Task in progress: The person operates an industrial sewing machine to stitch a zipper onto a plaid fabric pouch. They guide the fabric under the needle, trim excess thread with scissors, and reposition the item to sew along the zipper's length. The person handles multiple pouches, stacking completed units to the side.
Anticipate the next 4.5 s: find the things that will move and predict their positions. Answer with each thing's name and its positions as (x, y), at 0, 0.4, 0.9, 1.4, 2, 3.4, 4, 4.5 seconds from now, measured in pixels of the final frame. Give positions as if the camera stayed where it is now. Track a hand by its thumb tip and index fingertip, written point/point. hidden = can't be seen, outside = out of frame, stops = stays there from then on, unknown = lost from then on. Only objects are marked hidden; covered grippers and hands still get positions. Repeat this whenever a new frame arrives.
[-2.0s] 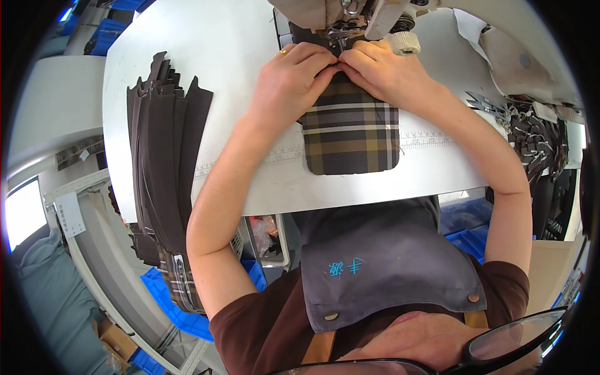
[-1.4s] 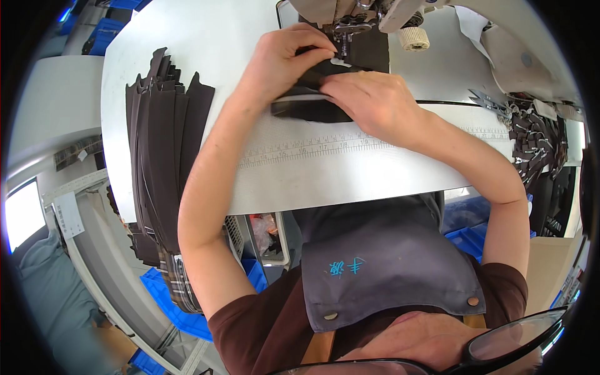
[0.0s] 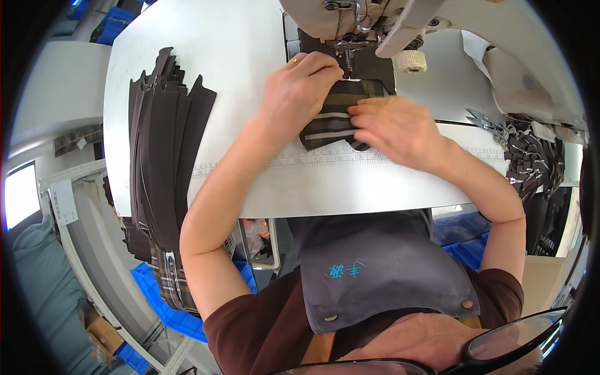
plaid pouch panel with dark lining and zipper: (345, 101) (346, 106) (346, 106) (346, 105) (345, 105) (289, 161) (292, 161) (283, 159)
metal scissors: (488, 125) (488, 125) (488, 125) (488, 125) (488, 125) hidden (362, 148) hidden
left hand: (332, 76)/(338, 69) (319, 79)/(337, 71) (317, 67)/(335, 61) (316, 64)/(334, 59) (314, 66)/(334, 59) (300, 218)/(303, 217) (308, 210)/(310, 209) (226, 189)/(228, 164)
right hand: (368, 123)/(354, 106) (377, 92)/(352, 75) (375, 80)/(350, 62) (376, 79)/(351, 62) (375, 77)/(351, 61) (483, 121)/(480, 107) (365, 152)/(368, 140) (376, 152)/(364, 123)

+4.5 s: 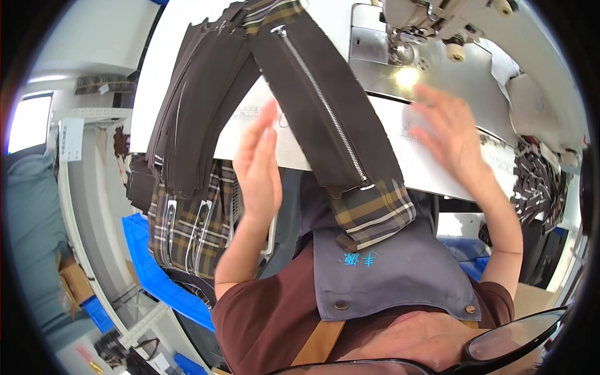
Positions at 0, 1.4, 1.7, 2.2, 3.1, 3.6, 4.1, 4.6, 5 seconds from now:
plaid pouch panel with dark lining and zipper: (330, 117) (176, 288) hidden hidden hidden hidden hidden hidden hidden
plaid panel with white-edged slot: hidden hidden hidden (169, 204) (365, 114) (362, 98) (391, 93) (386, 91) (384, 93)
left hand: (270, 129)/(275, 111) (141, 233)/(132, 217) (160, 238)/(155, 235) (147, 193)/(144, 196) (306, 2)/outside (341, 44)/(348, 34) (371, 71)/(372, 60) (375, 72)/(381, 58) (374, 76)/(380, 64)
right hand: (408, 135)/(405, 106) (498, 113)/(495, 100) (498, 113)/(496, 100) (497, 110)/(495, 96) (406, 118)/(397, 92) (407, 110)/(391, 91) (426, 91)/(415, 72) (407, 67)/(407, 55) (428, 82)/(428, 87)

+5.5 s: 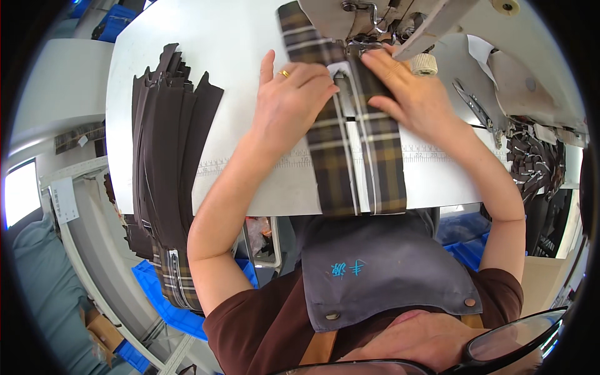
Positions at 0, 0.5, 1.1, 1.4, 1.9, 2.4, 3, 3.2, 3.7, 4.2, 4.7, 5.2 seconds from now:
plaid panel with white-edged slot: (349, 111) (362, 115) (365, 123) (347, 122) (341, 116) (349, 117) (352, 112) (352, 112) (352, 112) (352, 112) (356, 125) (359, 123)
dark zipper with metal teeth: hidden hidden hidden hidden hidden (556, 167) (421, 151) (407, 162) (375, 172) (383, 135) (372, 134) (372, 134)
left hand: (334, 90)/(334, 75) (352, 107)/(346, 74) (345, 99)/(347, 75) (328, 90)/(331, 71) (321, 85)/(326, 70) (333, 89)/(340, 73) (392, 203)/(398, 206) (380, 220)/(380, 224) (379, 234)/(399, 234) (351, 159)/(358, 148) (337, 85)/(342, 75) (337, 87)/(346, 75)
right hand: (375, 97)/(374, 60) (381, 91)/(386, 56) (382, 87)/(383, 47) (481, 162)/(486, 148) (552, 158)/(553, 151) (551, 170)/(555, 163) (421, 177)/(422, 159) (428, 155)/(428, 135) (392, 125)/(381, 106) (389, 87)/(380, 80) (370, 85)/(363, 75) (374, 89)/(368, 76)

